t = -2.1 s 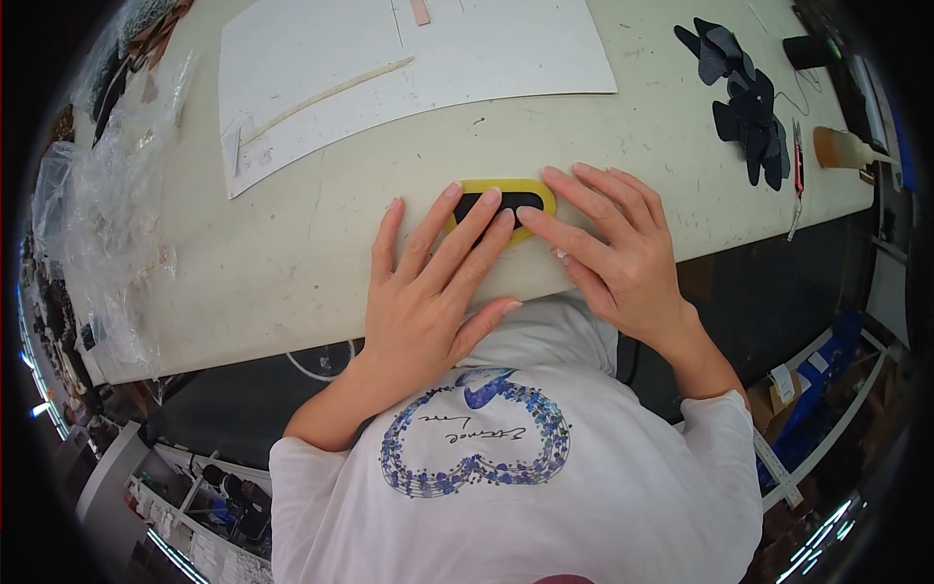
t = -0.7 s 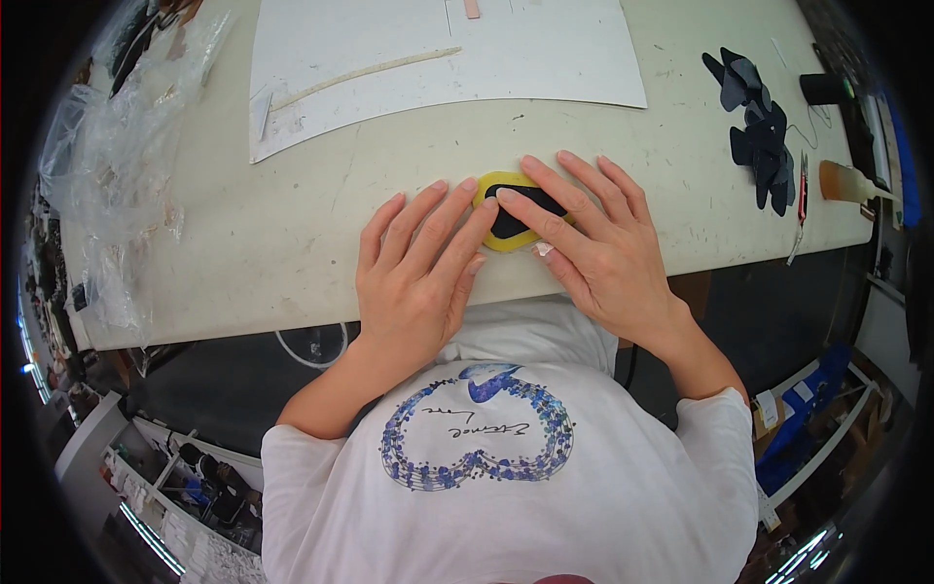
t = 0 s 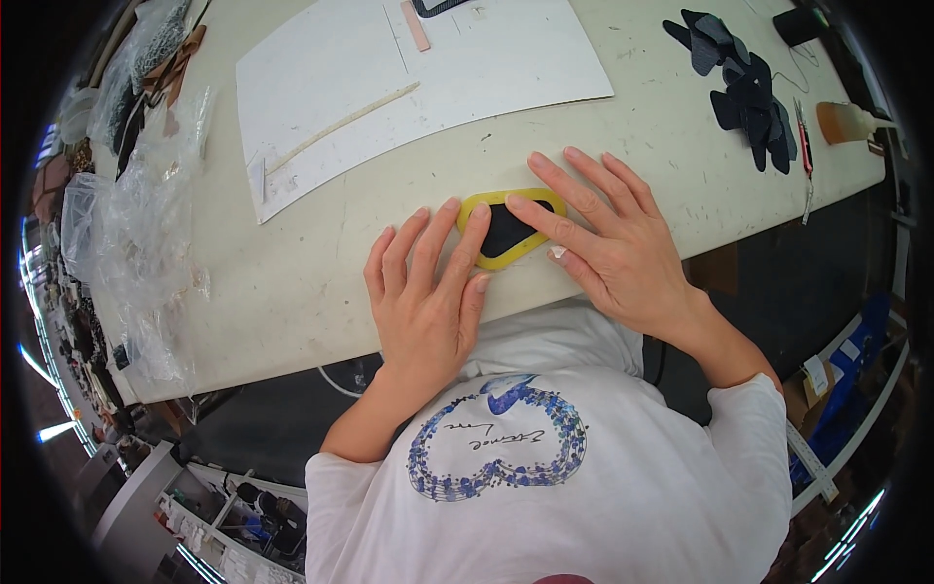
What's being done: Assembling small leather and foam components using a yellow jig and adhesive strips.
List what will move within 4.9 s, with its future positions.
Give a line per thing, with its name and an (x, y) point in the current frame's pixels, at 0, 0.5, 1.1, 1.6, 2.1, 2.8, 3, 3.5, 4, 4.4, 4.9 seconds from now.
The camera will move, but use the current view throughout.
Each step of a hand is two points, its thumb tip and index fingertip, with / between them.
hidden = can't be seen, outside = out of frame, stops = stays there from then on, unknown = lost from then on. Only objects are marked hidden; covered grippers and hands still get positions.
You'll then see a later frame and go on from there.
yellow plastic jig: (509, 226) (509, 226) (509, 226) (513, 225) (514, 163) (512, 188) (505, 209) (477, 258) stops
black leather piece with gray foam triangle: (509, 225) (509, 225) (509, 225) (513, 224) (511, 165) (510, 171) (515, 168) (520, 168) (541, 184) stops
left hand: (474, 273)/(482, 217) (482, 274)/(487, 215) (505, 311)/(490, 235) (481, 264)/(485, 193) (484, 181)/(478, 167) (473, 188)/(480, 166) (470, 192)/(486, 154) (446, 234)/(458, 183) (477, 233)/(510, 203) (490, 236)/(539, 192) (499, 243)/(543, 216)
right hand: (558, 253)/(515, 210) (556, 255)/(513, 211) (573, 265)/(540, 206) (553, 253)/(526, 201) (535, 178)/(535, 163) (523, 169)/(507, 156) (517, 175)/(504, 160) (527, 158)/(507, 158) (564, 109)/(546, 109) (589, 190)/(564, 173) (577, 174)/(552, 158)

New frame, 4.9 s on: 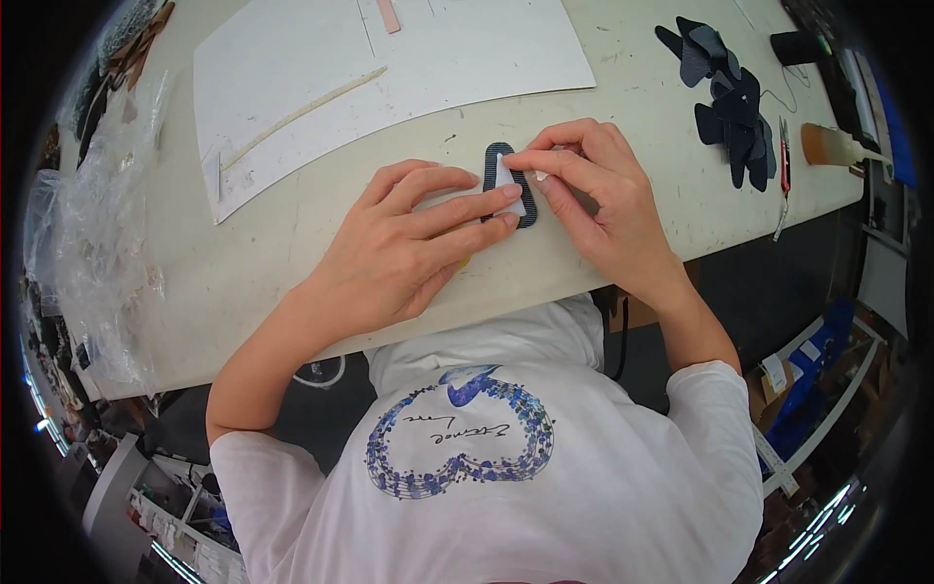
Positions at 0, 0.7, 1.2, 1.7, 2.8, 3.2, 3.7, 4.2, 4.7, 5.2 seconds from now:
black leather piece with gray foam triangle: (506, 188) (494, 186) (499, 198) (488, 191) (454, 165) (458, 163) (479, 161) (488, 180) stops
left hand: (458, 249)/(506, 223) (426, 193)/(461, 167) (447, 206)/(463, 163) (470, 218)/(474, 178) (447, 191)/(454, 170) (449, 188)/(453, 168) (457, 206)/(451, 162) (442, 229)/(468, 150) (427, 247)/(469, 206) (433, 248)/(470, 198)
right hand: (545, 181)/(520, 164) (514, 171)/(505, 132) (519, 189)/(512, 158) (509, 180)/(515, 163) (453, 112)/(456, 128) (455, 104)/(462, 121) (463, 106)/(468, 122) (486, 130)/(488, 122) (519, 171)/(513, 159) (530, 210)/(515, 200)

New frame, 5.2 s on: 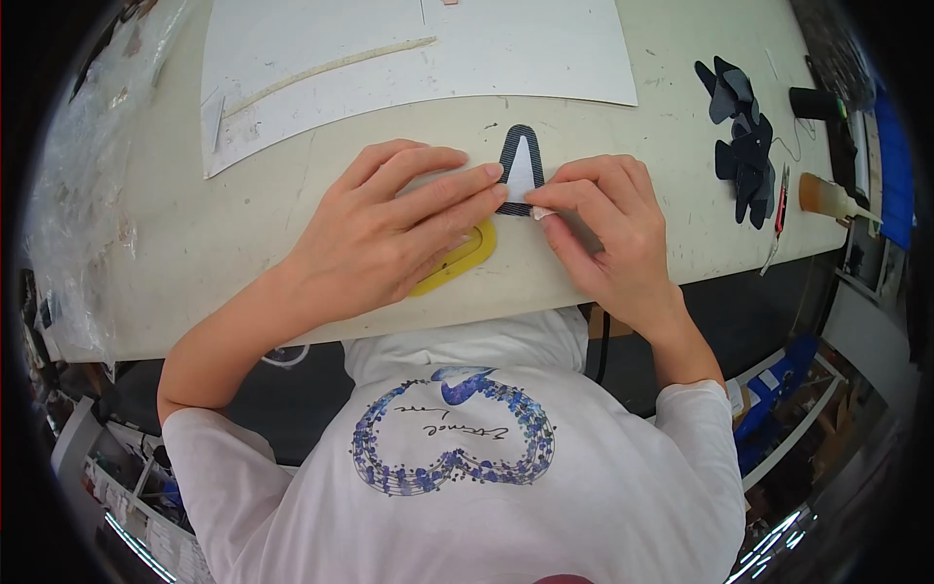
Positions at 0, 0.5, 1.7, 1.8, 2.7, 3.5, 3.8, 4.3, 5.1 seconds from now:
left hand: (444, 238)/(497, 192) (450, 241)/(500, 203) (433, 235)/(501, 197) (441, 236)/(510, 192) (439, 233)/(512, 190) (428, 201)/(496, 170) (427, 177)/(502, 137) (469, 297)/(505, 174) (451, 228)/(502, 191)
right hand: (551, 214)/(542, 202) (563, 221)/(549, 198) (546, 198)/(552, 187) (547, 200)/(552, 187) (562, 182)/(545, 151) (552, 247)/(528, 199) (552, 248)/(537, 185) (537, 276)/(520, 200) (559, 193)/(526, 134)

